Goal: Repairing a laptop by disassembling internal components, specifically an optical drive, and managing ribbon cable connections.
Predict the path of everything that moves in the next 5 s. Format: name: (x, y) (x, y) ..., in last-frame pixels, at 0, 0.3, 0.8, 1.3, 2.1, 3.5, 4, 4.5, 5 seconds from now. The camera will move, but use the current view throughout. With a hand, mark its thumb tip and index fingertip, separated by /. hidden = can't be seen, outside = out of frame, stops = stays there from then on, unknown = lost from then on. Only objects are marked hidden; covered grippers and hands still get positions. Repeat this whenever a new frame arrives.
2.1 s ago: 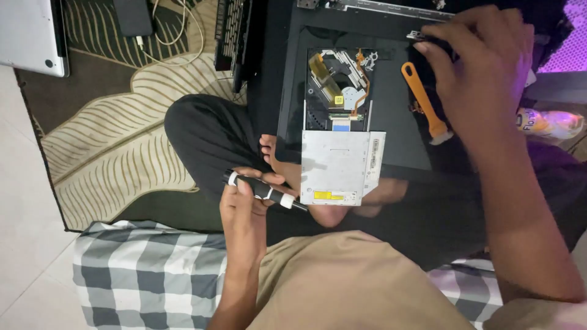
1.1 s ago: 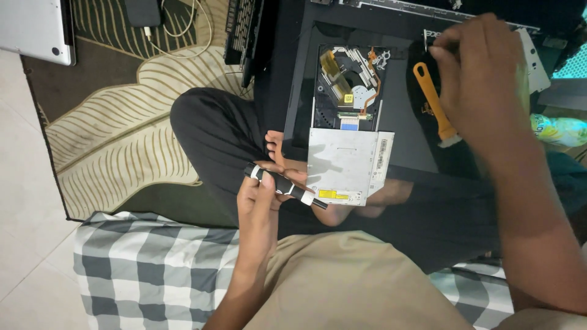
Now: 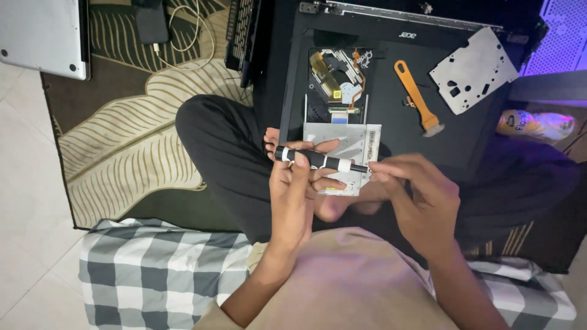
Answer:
black and white screwdriver: (319, 160) (323, 173) (335, 178) (422, 118) (410, 119) (413, 118) (412, 122) (411, 124) (416, 163)
small metal screwdriver bit: (369, 169) (374, 185) hidden hidden hidden (359, 110) (366, 112) (366, 111) (371, 186)
left hand: (300, 156)/(312, 146) (314, 170)/(315, 161) (351, 181)/(336, 170) (329, 128)/(324, 99) (327, 120)/(323, 108) (329, 96)/(328, 84) (328, 96)/(329, 89) (335, 138)/(314, 106) (319, 129)/(303, 109)
right hand: (382, 171)/(375, 166) (396, 187)/(379, 183) (352, 199)/(364, 179) (392, 131)/(393, 127) (381, 126)/(385, 121) (384, 116)/(428, 110) (418, 124)/(430, 123) (417, 126)/(428, 127) (420, 152)/(435, 136)

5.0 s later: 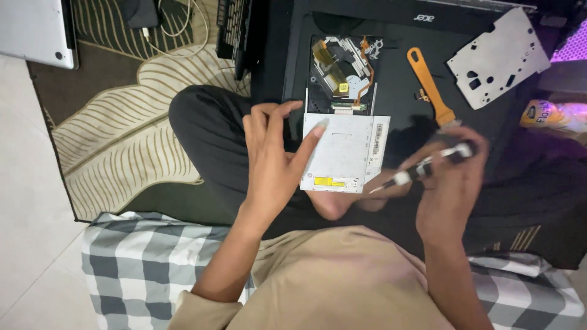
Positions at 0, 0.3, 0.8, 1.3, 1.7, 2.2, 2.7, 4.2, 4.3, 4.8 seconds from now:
black and white screwdriver: (427, 166) (391, 193) (391, 199) (405, 226) (498, 236) (459, 242) (455, 241) (452, 240) (454, 243) (460, 250)
opened laptop optical drive: (343, 114) (345, 116) (350, 127) (354, 149) (380, 168) (410, 201) (410, 200) (407, 194) (407, 194) (396, 199)
left hand: (319, 129)/(301, 106) (320, 117)/(303, 85) (305, 126)/(296, 93) (332, 120)/(326, 146) (348, 140)/(355, 106) (381, 183)/(396, 133) (382, 186)/(397, 146) (386, 202)/(398, 151) (386, 203)/(396, 148) (377, 199)/(382, 148)
right hand: (431, 153)/(449, 136) (372, 189)/(379, 185) (366, 197)/(353, 180) (375, 225)/(367, 205) (474, 209)/(473, 214) (435, 191)/(422, 184) (448, 222)/(426, 184) (449, 229)/(428, 185) (450, 233)/(427, 186) (442, 206)/(430, 188)

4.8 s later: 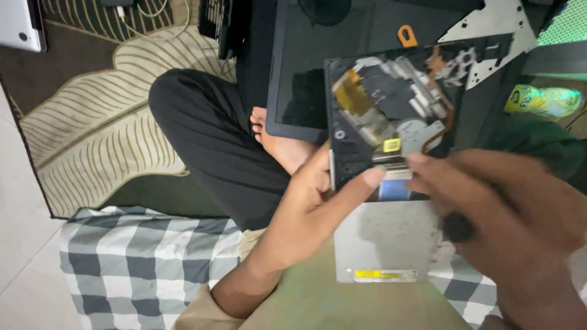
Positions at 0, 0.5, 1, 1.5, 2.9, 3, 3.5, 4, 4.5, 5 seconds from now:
black and white screwdriver: (458, 226) (560, 219) (526, 225) (531, 183) (525, 177) (526, 179) (544, 215) (472, 176) (480, 178) (481, 179)
opened laptop optical drive: (394, 174) (382, 181) (382, 179) (385, 175) (395, 176) (395, 176) (393, 181) (393, 181) (396, 187) (398, 191)
small metal screwdriver bit: hidden (499, 217) (435, 172) (436, 165) (440, 172) (441, 173) (479, 232) hidden hidden hidden
left hand: (376, 174)/(380, 123) (358, 183)/(367, 147) (358, 185)/(362, 143) (364, 182)/(362, 131) (376, 183)/(371, 142) (378, 183)/(371, 140) (377, 186)/(374, 141) (378, 186)/(371, 138) (362, 175)/(372, 174) (362, 177)/(379, 157)
right hand: (438, 184)/(428, 164) (578, 208)/(564, 204) (583, 208)/(497, 196) outside/(570, 172) outside/(548, 163) outside/(554, 164) outside/(554, 184) (435, 176)/(448, 171) (433, 178)/(450, 180) (436, 178)/(446, 183)

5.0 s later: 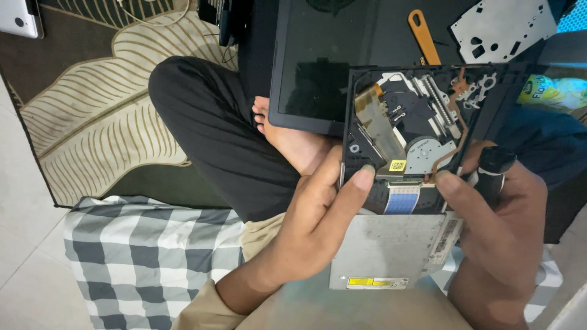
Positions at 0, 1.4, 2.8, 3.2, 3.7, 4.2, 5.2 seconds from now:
black and white screwdriver: (492, 174) (422, 194) (427, 189) (424, 189) (432, 196) (426, 196) (520, 181)
opened laptop optical drive: (404, 185) (391, 171) (394, 170) (394, 170) (394, 176) (393, 176) (385, 175)
left hand: (366, 171)/(385, 150) (364, 163)/(358, 178) (364, 167)/(361, 182) (362, 169)/(367, 175) (362, 166)/(364, 178) (361, 166)/(356, 184) (375, 175)/(369, 128)
right hand: (444, 173)/(453, 178) (440, 166)/(414, 162) (457, 182)/(421, 164) (454, 177)/(420, 165) (451, 195)/(424, 165) (456, 187)/(418, 166) (465, 152)/(469, 126)

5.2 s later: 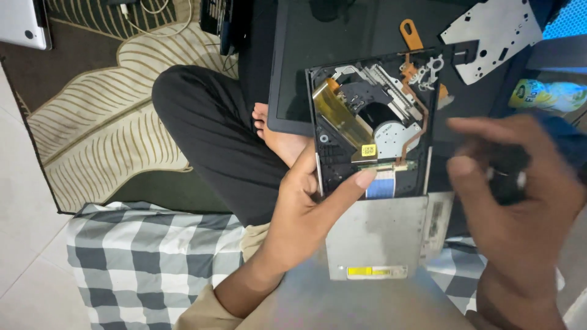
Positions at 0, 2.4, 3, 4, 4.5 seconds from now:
black and white screwdriver: (507, 179) outside (584, 264) (574, 258) (569, 256)
opened laptop optical drive: (378, 174) (375, 185) (384, 207) (395, 224) (392, 222)
left hand: (368, 174)/(363, 130) (361, 185)/(355, 147) (367, 211)/(357, 163) (371, 229)/(364, 175) (375, 229)/(367, 188)
right hand: (454, 152)/(458, 127) outside outside outside/(579, 242) outside/(581, 243)

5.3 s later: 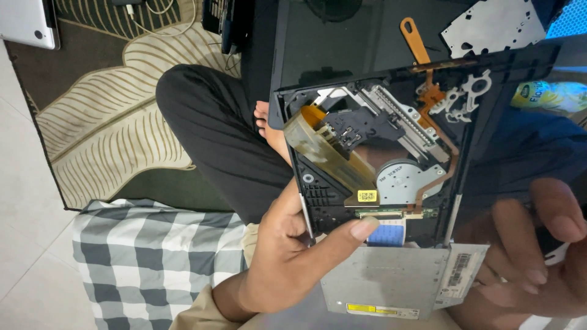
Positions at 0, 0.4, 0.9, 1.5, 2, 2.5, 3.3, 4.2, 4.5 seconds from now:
black and white screwdriver: (552, 248) (555, 248) (551, 246) (549, 245) (541, 243) (539, 241) (530, 245) (430, 209) (430, 207)
opened laptop optical drive: (385, 214) (387, 213) (385, 212) (382, 208) (380, 202) (377, 199) (374, 197) (382, 174) (384, 174)
left hand: (364, 219)/(358, 180) (366, 220)/(359, 177) (365, 220)/(358, 170) (365, 217)/(359, 170) (363, 209)/(358, 167) (361, 205)/(353, 168) (361, 198)/(353, 156) (347, 159)/(368, 145) (351, 160)/(377, 148)
right hand: (584, 241)/(560, 232) (581, 236)/(560, 231) (583, 236)/(560, 230) (582, 234)/(563, 238) (573, 229)/(540, 226) (570, 228)/(543, 229) (563, 232)/(533, 234) (396, 174)/(398, 162) (436, 188)/(399, 166)

